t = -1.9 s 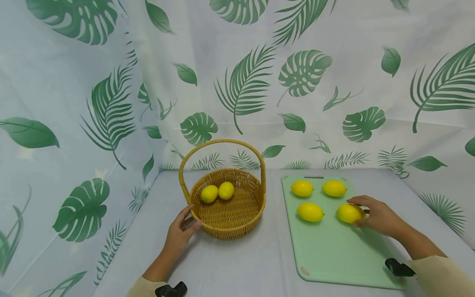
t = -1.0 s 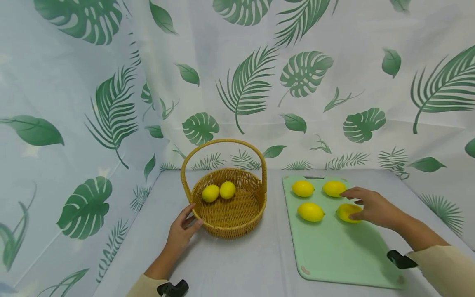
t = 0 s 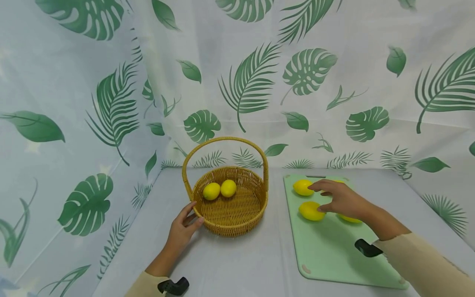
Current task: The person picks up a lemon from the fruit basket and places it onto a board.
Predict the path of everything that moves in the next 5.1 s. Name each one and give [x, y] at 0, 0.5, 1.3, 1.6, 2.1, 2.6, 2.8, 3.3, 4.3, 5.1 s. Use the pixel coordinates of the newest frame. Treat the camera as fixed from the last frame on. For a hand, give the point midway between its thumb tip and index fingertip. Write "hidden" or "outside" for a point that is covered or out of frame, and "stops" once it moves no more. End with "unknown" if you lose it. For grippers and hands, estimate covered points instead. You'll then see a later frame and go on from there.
right hand: [320, 199] [300, 198] [274, 198] [266, 195] [251, 192] [239, 186] [236, 184] [227, 181] [219, 186] [218, 189]

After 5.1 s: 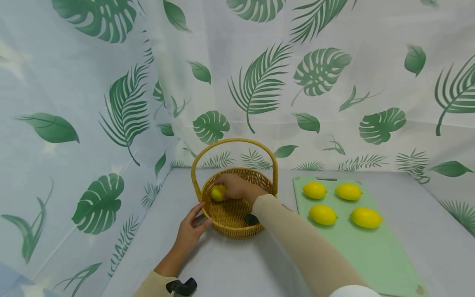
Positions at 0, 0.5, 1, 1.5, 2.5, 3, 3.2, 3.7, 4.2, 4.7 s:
yellow lemon: [219, 193] [218, 195] [217, 197] [216, 199] [219, 191] [225, 190] [226, 191] [232, 191] [237, 196] [245, 199]
right hand: [227, 190] [227, 192] [224, 197] [223, 199] [227, 192] [232, 190] [233, 191] [238, 191] [243, 196] [251, 200]

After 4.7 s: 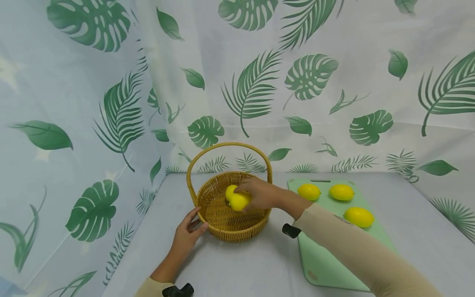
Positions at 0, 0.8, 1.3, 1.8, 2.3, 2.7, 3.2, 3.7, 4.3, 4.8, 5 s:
yellow lemon: [240, 201] [251, 203] [261, 203] [272, 204] [284, 207] [292, 209] [304, 221] [317, 226] [323, 233] [327, 240] [328, 242]
right hand: [246, 202] [255, 203] [266, 203] [276, 205] [288, 208] [296, 211] [306, 222] [319, 227] [326, 234] [329, 240] [331, 240]

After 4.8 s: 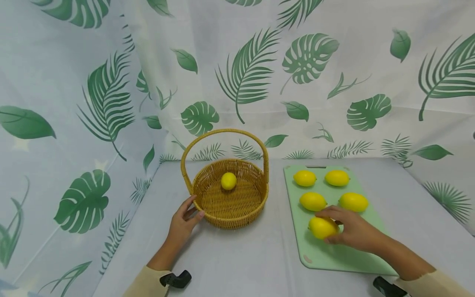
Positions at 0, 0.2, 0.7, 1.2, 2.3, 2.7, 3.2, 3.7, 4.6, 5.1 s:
right hand: [326, 227] [327, 227] [328, 231] [328, 232] [327, 233] [326, 232] [325, 227] [315, 218] [284, 208] [273, 202]

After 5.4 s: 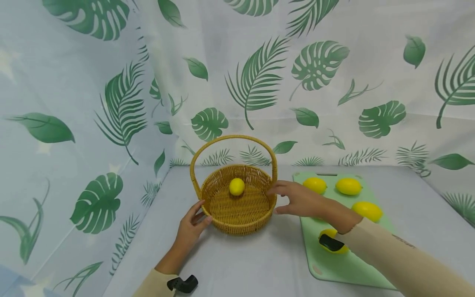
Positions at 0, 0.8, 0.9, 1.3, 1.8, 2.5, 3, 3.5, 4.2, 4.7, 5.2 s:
right hand: [276, 204] [264, 196] [263, 195] [256, 192] [247, 186] [246, 183] [242, 177] [245, 178] [239, 185] stops

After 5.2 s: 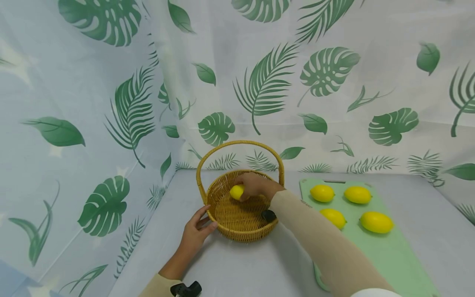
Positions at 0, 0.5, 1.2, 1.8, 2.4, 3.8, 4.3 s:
yellow lemon: [237, 192] [238, 191] [236, 194] [241, 198] [249, 199] [286, 204] [300, 210]
right hand: [244, 192] [244, 191] [243, 196] [248, 200] [255, 202] [291, 208] [305, 214]

